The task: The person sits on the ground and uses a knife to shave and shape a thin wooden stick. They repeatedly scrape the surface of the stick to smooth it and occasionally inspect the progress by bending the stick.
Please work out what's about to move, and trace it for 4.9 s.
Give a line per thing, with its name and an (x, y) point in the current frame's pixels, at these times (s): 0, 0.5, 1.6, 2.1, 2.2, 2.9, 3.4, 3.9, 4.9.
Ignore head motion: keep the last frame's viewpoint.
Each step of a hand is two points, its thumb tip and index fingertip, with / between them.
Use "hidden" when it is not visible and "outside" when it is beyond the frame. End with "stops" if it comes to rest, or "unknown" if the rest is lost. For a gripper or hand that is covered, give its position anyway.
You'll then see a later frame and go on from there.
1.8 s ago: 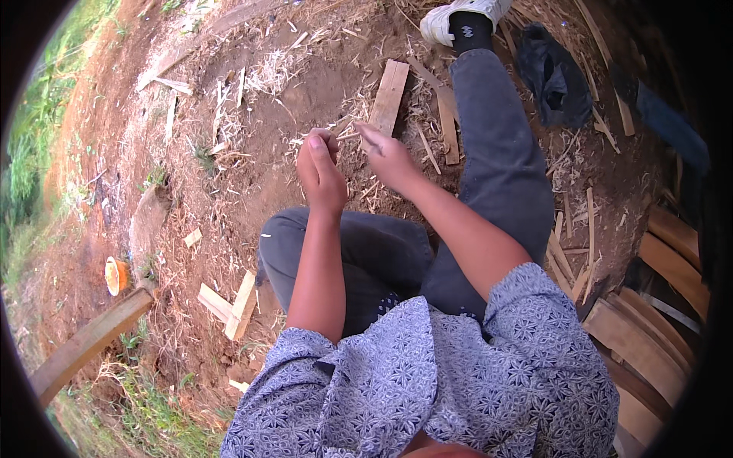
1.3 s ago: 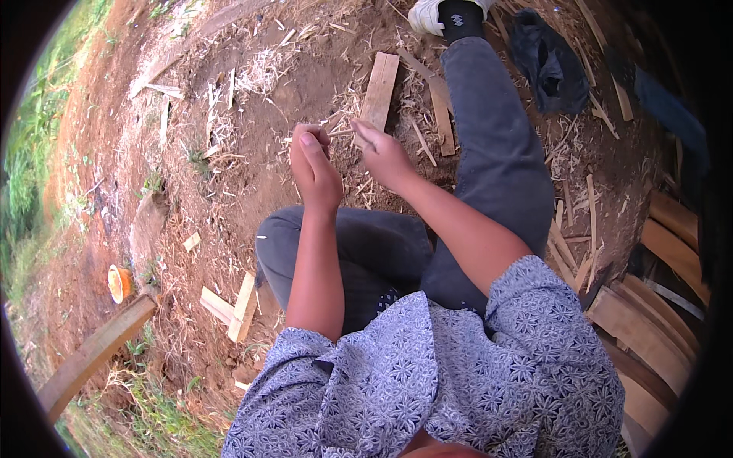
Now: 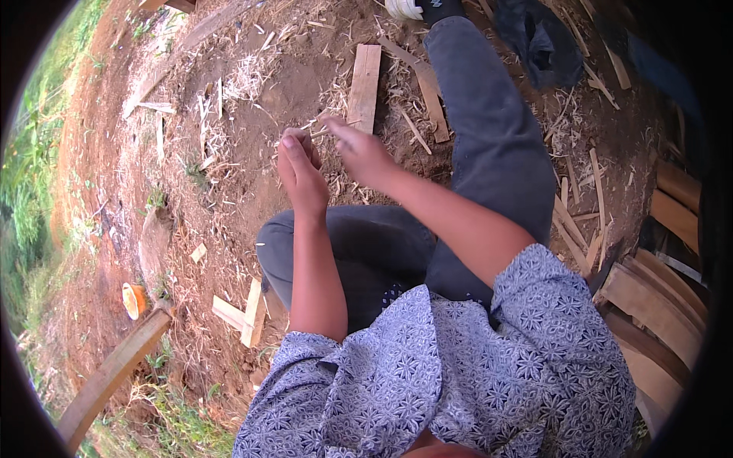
piece of sandpaper: (344, 141) (351, 139) (327, 156) (328, 149) (359, 134) (330, 148) (360, 137) (344, 139) (339, 143)
right hand: (340, 141)/(324, 117) (351, 139)/(335, 113) (335, 147)/(314, 123) (339, 144)/(319, 120) (356, 133)/(342, 109) (337, 146)/(319, 121) (363, 134)/(349, 116) (346, 143)/(334, 119) (343, 143)/(325, 123)

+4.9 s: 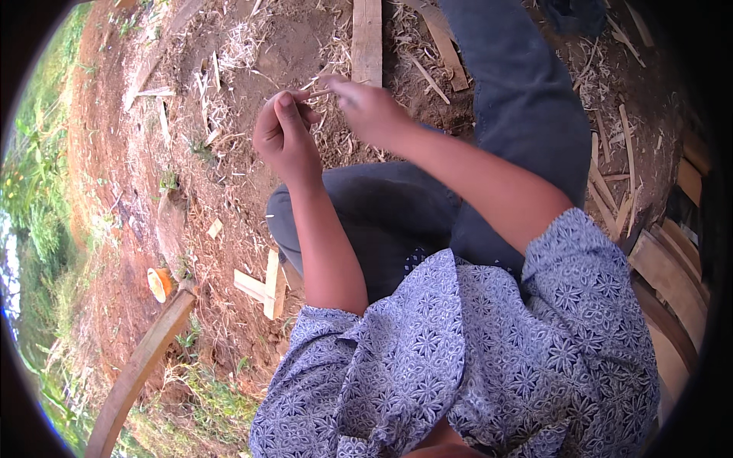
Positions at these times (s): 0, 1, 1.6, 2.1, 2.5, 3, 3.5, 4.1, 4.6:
thin wooden stick: (320, 93) (318, 87) (309, 91) (308, 93) (325, 91) (324, 89) (307, 99) (308, 143) (330, 130)
piece of sandpaper: (345, 98) (347, 94) (332, 106) (329, 109) (362, 94) (360, 83) (329, 86) (322, 114) (338, 115)
left hand: (274, 91)/(303, 89) (274, 92)/(296, 90) (286, 92)/(291, 101) (288, 91)/(281, 113) (284, 91)/(280, 117) (272, 99)/(289, 91) (272, 117)/(266, 120) (295, 171)/(290, 181) (309, 164)/(304, 175)
right hand: (349, 98)/(326, 79) (343, 90)/(320, 70) (338, 101)/(314, 77) (344, 104)/(318, 80) (338, 106)/(310, 81) (350, 86)/(347, 75) (322, 94)/(317, 80) (316, 147)/(300, 126) (354, 118)/(324, 100)

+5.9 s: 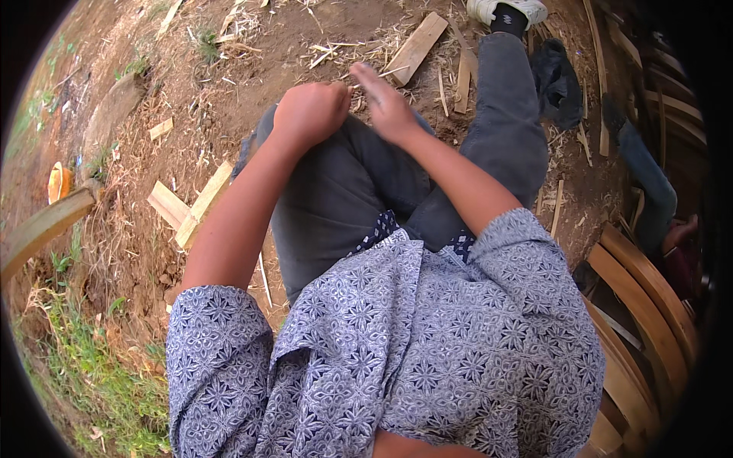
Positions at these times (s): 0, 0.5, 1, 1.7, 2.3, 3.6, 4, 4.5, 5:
thin wooden stick: (383, 74) (375, 76) (377, 77) (377, 75) (371, 80) (373, 74) (368, 75) (370, 71) (373, 67)
piece of sandpaper: (369, 82) (358, 75) (357, 72) (360, 74) hidden hidden hidden hidden (389, 69)
left hand: (355, 91)/(340, 97) (354, 92)/(339, 98) (348, 92)/(334, 99) (342, 92)/(326, 101) (347, 90)/(329, 99) (346, 86)/(331, 97) (345, 84)/(330, 92) (340, 67)/(328, 75) (345, 77)/(331, 87)
right hand: (389, 85)/(379, 60) (378, 89)/(365, 62) (377, 90)/(362, 65) (372, 97)/(355, 67) (385, 95)/(373, 65) (447, 256)/(387, 247) (402, 365)/(355, 363) (274, 157)/(234, 150) (391, 80)/(380, 54)

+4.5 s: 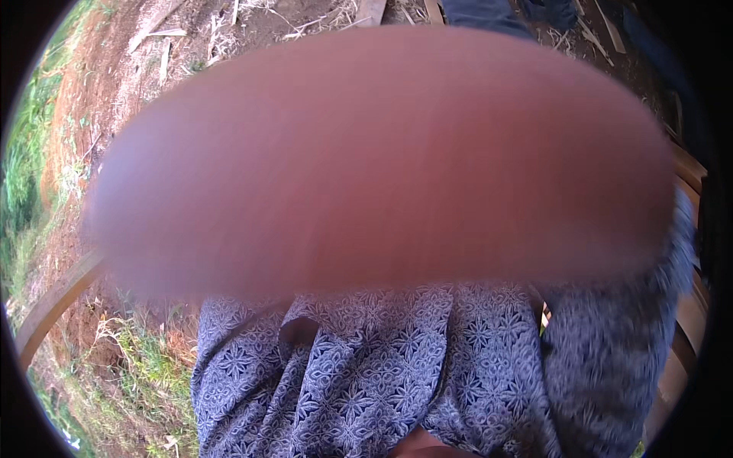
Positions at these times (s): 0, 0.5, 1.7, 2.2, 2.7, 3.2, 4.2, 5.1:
thin wooden stick: (343, 49) (345, 45) (358, 53) (356, 57) (354, 57) (351, 59) (355, 57) (363, 51)
piece of sandpaper: hidden (368, 43) (348, 73) (378, 51) (383, 49) (379, 50) (372, 53) (346, 70)
left hand: (316, 55)/(312, 66) (321, 62)/(313, 75) (324, 79)/(313, 91) stops
right hand: (252, 146)/(222, 149) (374, 52)/(355, 32) (363, 85)/(332, 60) (378, 67)/(358, 45) (379, 67)/(360, 45) (379, 67)/(361, 45) (383, 63)/(363, 43) (372, 75)/(353, 49)

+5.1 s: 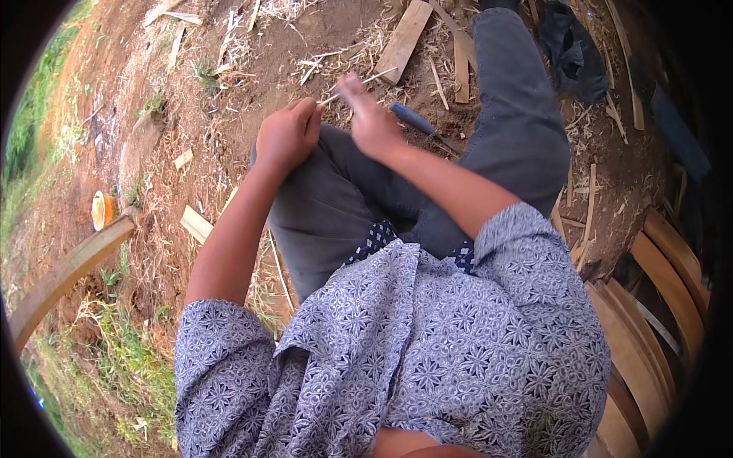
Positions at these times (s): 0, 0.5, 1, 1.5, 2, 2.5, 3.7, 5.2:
thin wooden stick: (364, 81) (349, 87) (354, 87) (354, 88) (353, 88) (355, 87) (344, 88) (351, 84)
piece of sandpaper: (345, 94) (378, 74) (381, 75) (385, 73) (375, 77) (373, 78) (384, 76) (394, 70)
right hand: (371, 102)/(355, 71) (388, 90)/(386, 63) (372, 91)/(357, 67) (378, 89)/(365, 62) (378, 96)/(363, 66) (378, 93)/(362, 64) (384, 59)/(391, 38) (392, 79)/(389, 60)

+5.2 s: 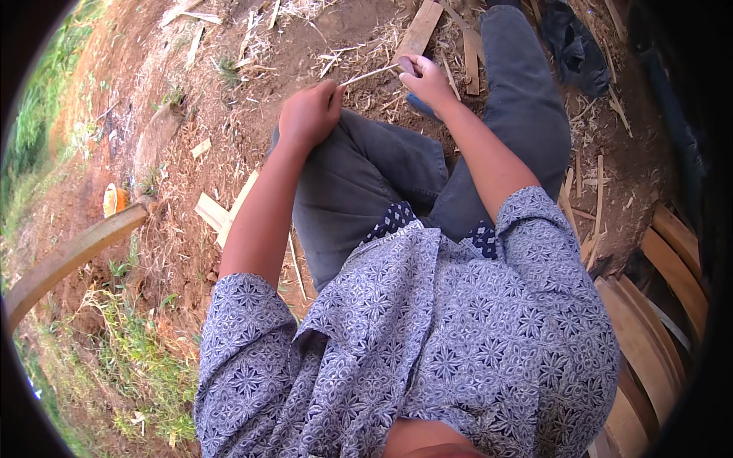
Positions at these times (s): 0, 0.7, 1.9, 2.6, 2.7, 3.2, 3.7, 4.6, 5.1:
piece of sandpaper: (408, 66) (401, 69) (395, 66) (399, 69) (369, 82) (376, 77) (384, 75) (389, 73) (390, 71)
right hand: (406, 74)/(403, 57) (394, 67)/(397, 60) (392, 72)/(384, 56) (388, 74)/(377, 57) (376, 83)/(363, 66) (385, 76)/(375, 60) (388, 76)/(379, 61) (384, 80)/(370, 67) (383, 82)/(367, 67)

